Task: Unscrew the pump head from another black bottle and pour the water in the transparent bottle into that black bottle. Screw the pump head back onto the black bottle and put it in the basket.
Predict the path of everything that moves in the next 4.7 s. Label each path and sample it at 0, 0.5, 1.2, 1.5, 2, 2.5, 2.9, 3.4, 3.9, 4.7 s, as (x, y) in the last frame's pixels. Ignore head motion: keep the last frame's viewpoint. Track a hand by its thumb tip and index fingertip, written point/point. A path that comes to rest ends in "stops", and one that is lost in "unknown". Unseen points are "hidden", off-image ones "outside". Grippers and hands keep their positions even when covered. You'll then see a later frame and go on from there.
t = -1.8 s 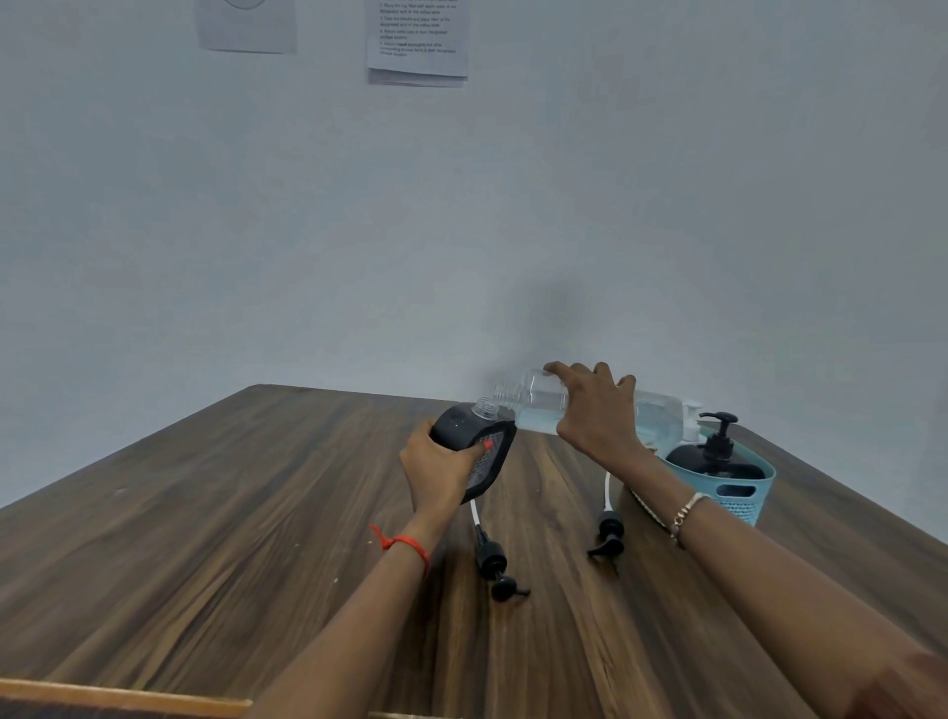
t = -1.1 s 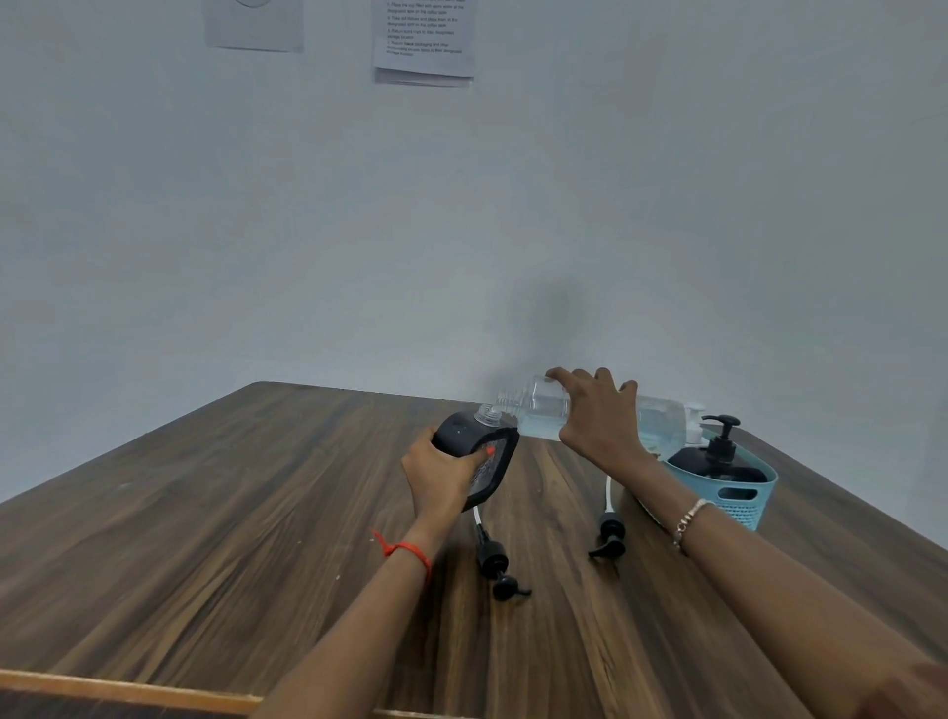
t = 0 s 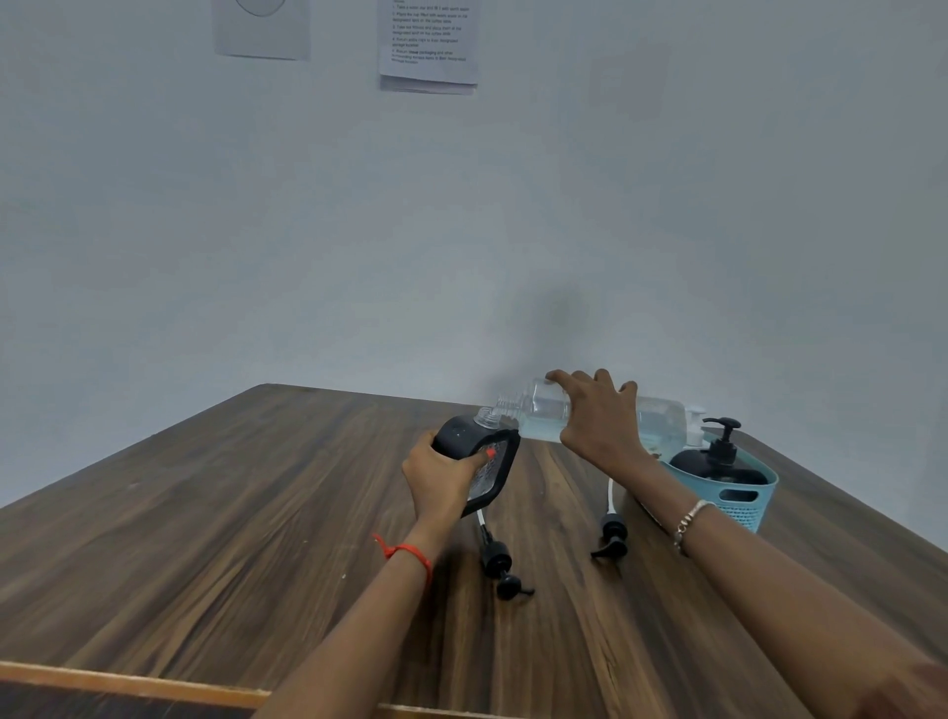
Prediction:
black square bottle with clear window: (481, 460) (481, 461) (480, 464) (480, 466) (478, 469) (477, 471) (470, 471) (453, 466) (454, 454) (474, 449)
tall transparent bottle: (595, 418) (599, 420) (597, 422) (594, 421) (592, 425) (588, 428) (560, 436) (551, 450) (569, 467) (569, 467)
black pump head with short tube: (496, 560) (496, 560) (496, 560) (496, 560) (496, 560) (496, 560) (496, 560) (496, 560) (496, 560) (555, 299)
left hand: (493, 453)/(463, 438) (494, 455)/(462, 438) (493, 458)/(462, 442) (492, 459)/(461, 444) (491, 461)/(458, 445) (490, 463)/(459, 450) (481, 456)/(453, 443) (457, 452)/(439, 434) (453, 440)/(436, 422) (469, 437)/(455, 415)
right hand: (572, 422)/(548, 374) (575, 422)/(548, 375) (578, 425)/(548, 380) (576, 426)/(545, 379) (573, 426)/(543, 380) (572, 435)/(547, 381) (535, 437)/(555, 387) (543, 457)/(553, 417) (542, 497)/(500, 476) (535, 310)/(540, 303)

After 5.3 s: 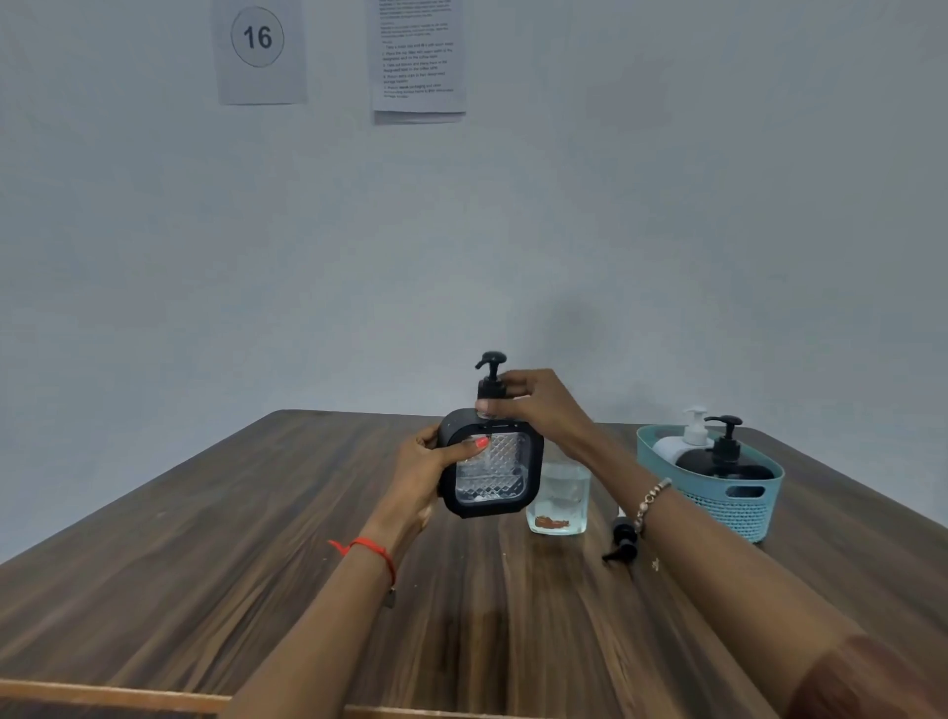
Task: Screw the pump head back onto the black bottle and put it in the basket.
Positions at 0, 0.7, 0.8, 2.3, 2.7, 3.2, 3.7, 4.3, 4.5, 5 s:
black square bottle with clear window: (490, 464) (497, 466) (496, 467) (504, 481) (504, 489) (560, 482) (664, 397) (684, 359) (676, 380) (683, 404)
black pump head with short tube: (492, 385) (500, 399) (496, 399) (507, 408) (512, 414) (569, 411) (674, 334) (691, 315) (682, 338) (690, 377)
left hand: (486, 448)/(474, 426) (494, 449)/(481, 428) (492, 449)/(480, 428) (498, 465)/(492, 442) (501, 468)/(493, 448) (557, 461)/(544, 438) (647, 379)/(640, 358) (671, 350)/(659, 334) (666, 370)/(653, 357) (674, 407)/(669, 395)
right hand: (475, 404)/(479, 389) (520, 395)/(510, 385) (529, 398)/(519, 391) (491, 422)/(494, 409) (490, 424)/(497, 417) (572, 463)/(582, 429) (680, 379)/(691, 362) (714, 347)/(710, 330) (705, 370)/(699, 356) (713, 410)/(710, 397)

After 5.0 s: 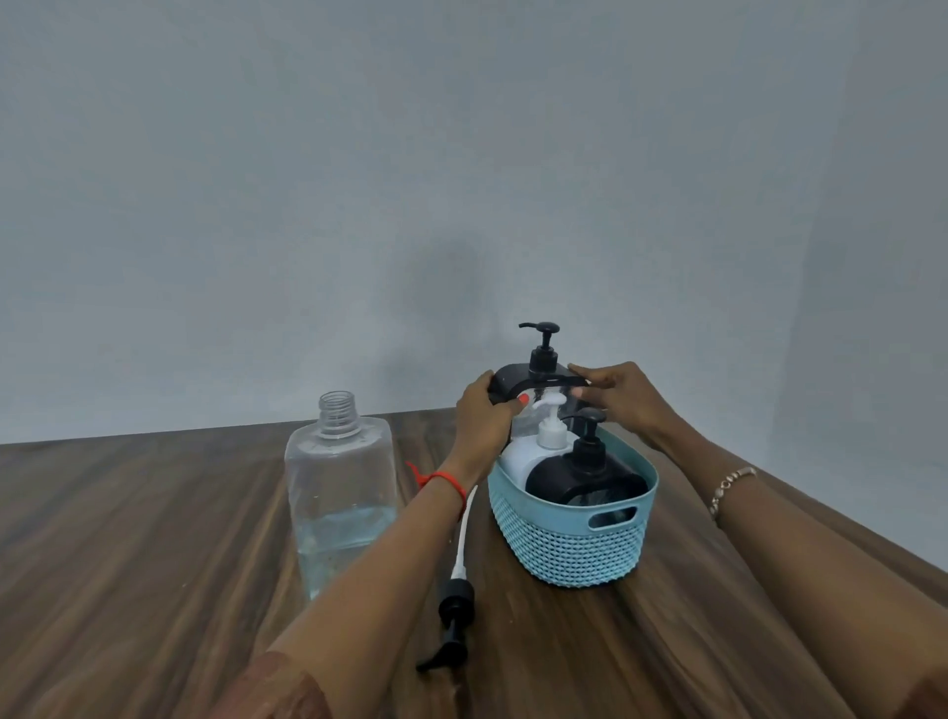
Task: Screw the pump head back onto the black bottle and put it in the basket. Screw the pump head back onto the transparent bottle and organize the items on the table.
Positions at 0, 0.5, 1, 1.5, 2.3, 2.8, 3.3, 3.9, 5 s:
black square bottle with clear window: (536, 391) (523, 418) (528, 421) (518, 430) (494, 450) stops
tall transparent bottle: (344, 507) (344, 507) (344, 507) (344, 507) (344, 507) (348, 528) stops
black pump head with short tube: (544, 353) (539, 391) (539, 402) (525, 414) stops
black pump head with long tube: (456, 603) (456, 603) (456, 603) (456, 603) (517, 366) (559, 268) (462, 183) (353, 326) (353, 384)
left hand: (526, 397)/(520, 380) (523, 427)/(520, 444) (526, 428)/(525, 445) (454, 393)/(460, 364) (333, 477)/(267, 406) (345, 471)/(301, 415) (345, 473)/(302, 429) (349, 462)/(303, 411) (343, 465)/(330, 426)
right hand: (575, 394)/(571, 376) (594, 432)/(586, 445) (601, 431)/(576, 430) (488, 462)/(476, 458) (516, 393)/(496, 368) (591, 289)/(545, 279) (492, 186)/(427, 204) (345, 342)/(283, 344) (343, 371)/(367, 405)

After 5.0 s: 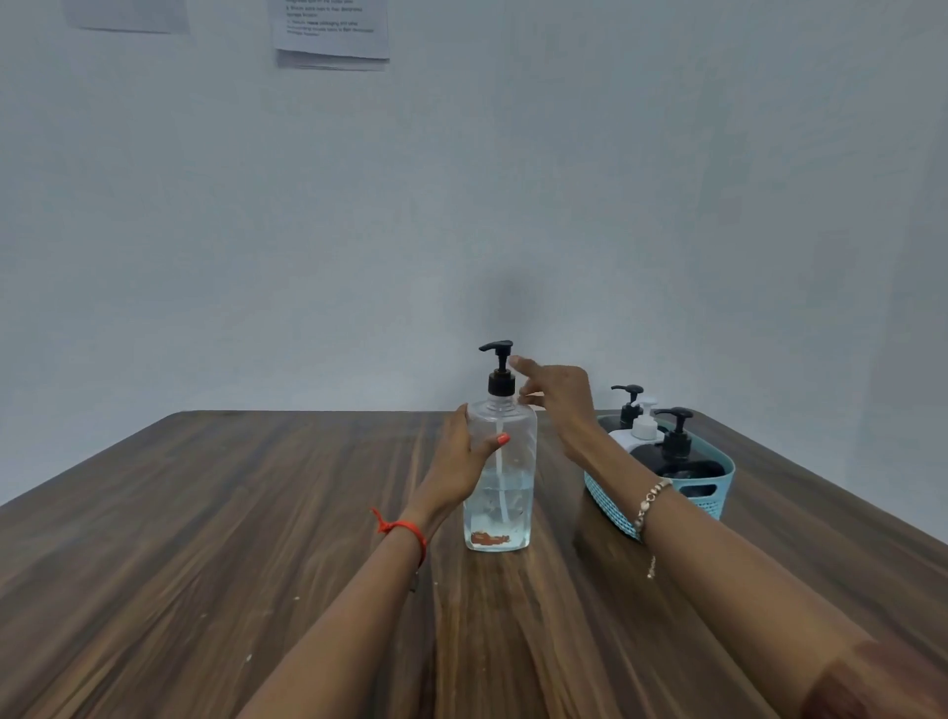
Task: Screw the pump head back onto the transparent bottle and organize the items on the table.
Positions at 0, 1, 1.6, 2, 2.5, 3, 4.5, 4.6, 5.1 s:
tall transparent bottle: (501, 474) (501, 474) (498, 473) (499, 475) (499, 477) (499, 479) (520, 358) (526, 344) (573, 359)
black pump head with long tube: (501, 377) (503, 375) (497, 377) (500, 376) (503, 376) (503, 376) (522, 284) (526, 271) (574, 305)
left hand: (508, 427)/(493, 403) (508, 429)/(492, 405) (504, 430)/(485, 404) (505, 430)/(485, 404) (506, 430)/(487, 408) (504, 430)/(487, 400) (499, 365)/(505, 365) (507, 349)/(513, 349) (560, 362)/(557, 357)
right hand: (510, 365)/(523, 389) (484, 393)/(499, 378) (482, 386)/(487, 376) (474, 390)/(487, 381) (485, 392)/(491, 374) (479, 385)/(484, 388) (529, 367)/(537, 357) (536, 350)/(544, 339) (587, 358)/(587, 360)

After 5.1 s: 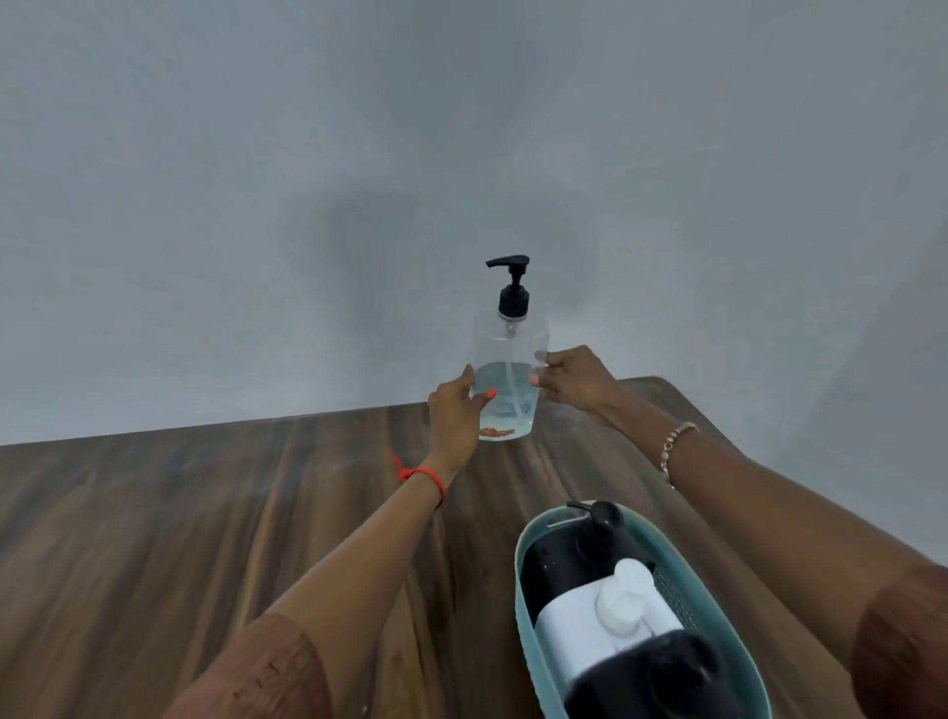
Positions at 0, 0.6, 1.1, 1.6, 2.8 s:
black square bottle with clear window: (570, 562) (570, 562) (570, 562) (571, 569) (237, 676)
black pump head with short tube: (598, 529) (598, 529) (598, 529) (596, 538) (223, 653)
black pump head with long tube: (512, 292) (516, 319) stops
light blue woven plastic basket: (637, 630) (637, 630) (637, 630) (611, 634) outside
left hand: (487, 388)/(484, 369) (505, 403)/(492, 384) (534, 526)/(481, 501) (560, 690)/(553, 642) outside
right hand: (530, 379)/(531, 372) (526, 403)/(522, 378) (649, 492)/(630, 506) (709, 667)/(674, 645) outside

